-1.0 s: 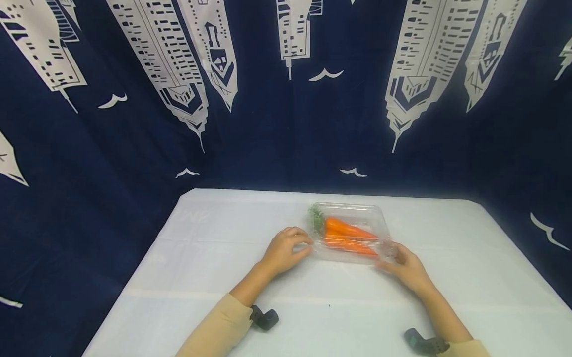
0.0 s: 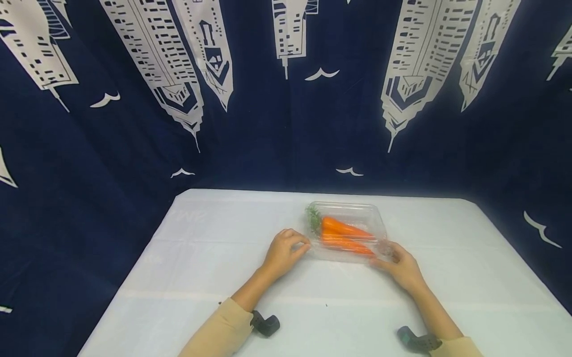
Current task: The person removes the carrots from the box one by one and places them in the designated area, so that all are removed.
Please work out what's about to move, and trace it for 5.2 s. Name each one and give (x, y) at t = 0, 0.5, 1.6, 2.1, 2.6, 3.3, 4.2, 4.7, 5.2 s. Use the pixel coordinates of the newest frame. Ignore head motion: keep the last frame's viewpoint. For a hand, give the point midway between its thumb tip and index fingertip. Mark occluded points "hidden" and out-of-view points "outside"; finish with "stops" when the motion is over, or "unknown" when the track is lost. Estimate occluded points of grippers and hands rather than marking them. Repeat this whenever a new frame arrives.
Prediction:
clear plastic clamshell box: (345, 230) (346, 229) (347, 227) (347, 224) (346, 219) (347, 216) (346, 211) stops
left hand: (316, 245) (316, 245) (316, 230) (317, 209) (315, 188) (316, 184) (314, 183) (313, 186) (310, 190)

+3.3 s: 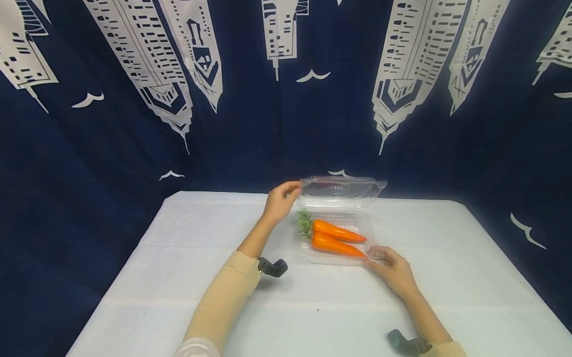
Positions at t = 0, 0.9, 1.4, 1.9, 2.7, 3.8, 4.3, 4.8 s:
orange carrot with green top: (333, 245) (333, 245) (333, 245) (333, 245) (333, 245) (334, 247) (334, 246) (334, 221)
left hand: (307, 186) (306, 185) (305, 188) (302, 193) (332, 227) (336, 245) (342, 243) (333, 226)

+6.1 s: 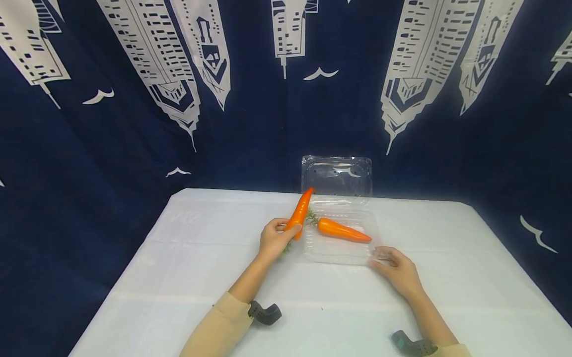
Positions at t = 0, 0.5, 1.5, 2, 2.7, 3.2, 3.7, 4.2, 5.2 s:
orange carrot with green top: (299, 216) (285, 225) (285, 236) (286, 236) (292, 242) stops
left hand: (302, 224) (289, 232) (290, 241) (290, 241) (298, 228) (328, 217) (341, 219) (339, 226) (338, 230)

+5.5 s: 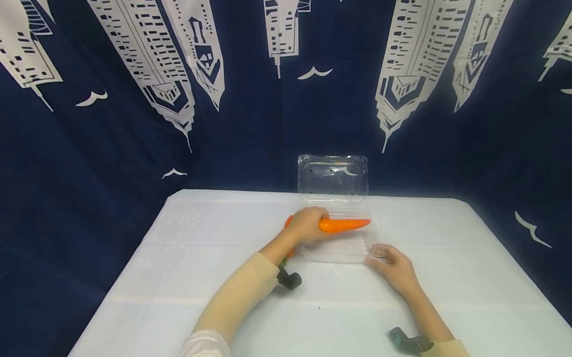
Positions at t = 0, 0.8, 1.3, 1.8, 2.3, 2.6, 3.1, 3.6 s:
orange carrot with green top: (338, 225) (329, 210) (304, 205) (288, 209) (276, 220) (270, 222) (263, 226) (260, 229)
left hand: (335, 227) (325, 217) (305, 214) (291, 222) (280, 234) (275, 236) (268, 239) (265, 241)

